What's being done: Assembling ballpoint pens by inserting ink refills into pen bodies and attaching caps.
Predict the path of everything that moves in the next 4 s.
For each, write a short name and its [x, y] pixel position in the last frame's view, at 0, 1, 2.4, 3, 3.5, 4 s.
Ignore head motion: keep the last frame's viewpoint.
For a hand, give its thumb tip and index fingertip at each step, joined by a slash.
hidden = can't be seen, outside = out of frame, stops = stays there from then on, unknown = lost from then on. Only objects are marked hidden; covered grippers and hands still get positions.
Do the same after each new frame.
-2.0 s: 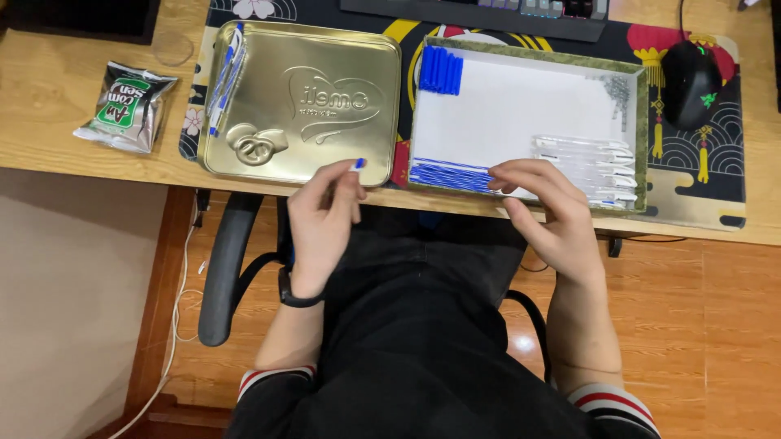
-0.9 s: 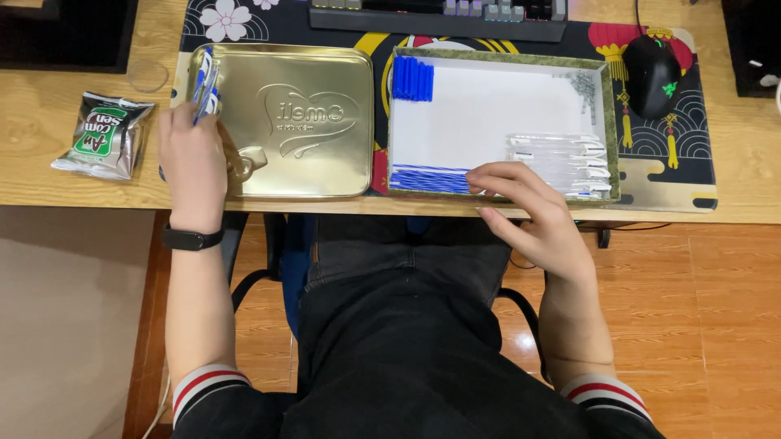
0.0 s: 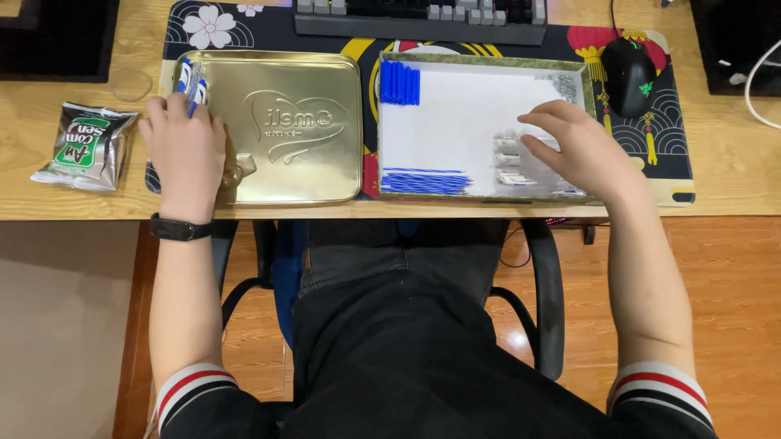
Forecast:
clear pen barrel with white clip: hidden [514, 119] [366, 222] [385, 227] [390, 230] [394, 228]
left hand: [217, 117]/[205, 119] [275, 117]/[268, 108] [384, 221]/[379, 217] [406, 223]/[411, 210] [409, 225]/[416, 213] [412, 224]/[423, 212]
right hand: [525, 141]/[520, 122] [516, 126]/[519, 121] [541, 85]/[549, 89] [440, 199]/[428, 196] [421, 224]/[409, 224] [441, 159]/[440, 149]

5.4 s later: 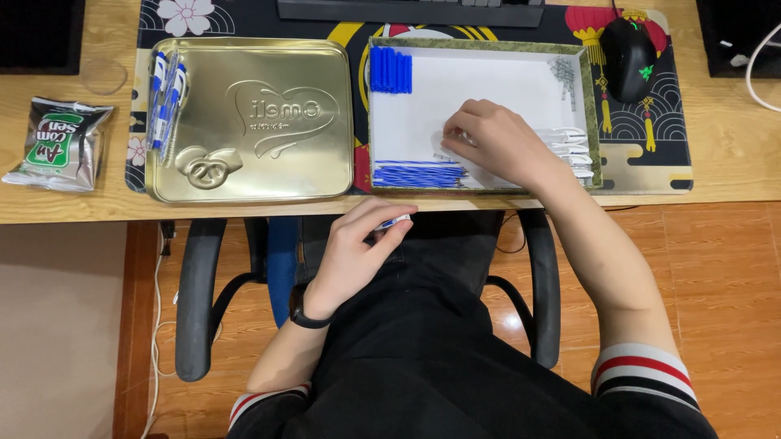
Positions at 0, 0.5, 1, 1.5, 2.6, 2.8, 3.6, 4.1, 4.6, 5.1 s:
clear pen barrel with white clip: [389, 224] [390, 223] [391, 218] [391, 220] [391, 219] [391, 220] [391, 224] [377, 215] [374, 213] [374, 208]
small metal spring: [447, 138] [447, 138] [420, 203] hidden hidden hidden [415, 123] [398, 205] [394, 202] hidden
left hand: [408, 220]/[418, 208] [409, 220]/[417, 203] [407, 214]/[413, 199] [407, 218]/[411, 204] [405, 220]/[412, 212] [406, 220]/[413, 212] [409, 223]/[414, 209] [394, 210]/[391, 198] [392, 207]/[393, 193] [390, 204]/[392, 191]
right hand: [447, 144]/[449, 135] [447, 145]/[448, 135] [426, 201]/[424, 201] [424, 175]/[429, 165] [416, 117]/[417, 104] [416, 110]/[418, 101] [423, 127]/[419, 124] [403, 201]/[397, 202] [400, 205]/[397, 204] [407, 175]/[412, 170]

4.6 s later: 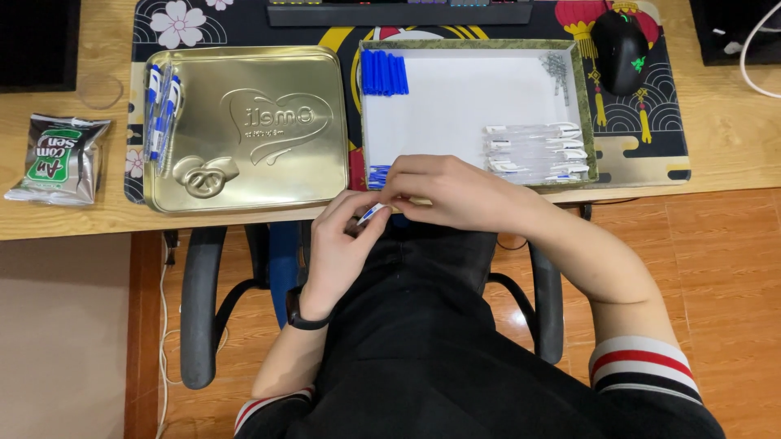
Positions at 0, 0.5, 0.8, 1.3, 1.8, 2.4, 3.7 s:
blue ink refill: hidden hidden [411, 172] [411, 155] [410, 190] [421, 206] [411, 189]
left hand: [386, 208]/[386, 195] [384, 206]/[385, 192] [385, 206]/[386, 194] [376, 200]/[379, 186] [380, 202]/[382, 193] [400, 229]/[398, 211] [382, 209]/[381, 190]
right hand: [393, 206]/[390, 206] [401, 176]/[406, 170] [400, 171]/[406, 170] [404, 160]/[402, 159] [404, 192]/[401, 191] [418, 214]/[411, 215] [430, 182]/[433, 175]

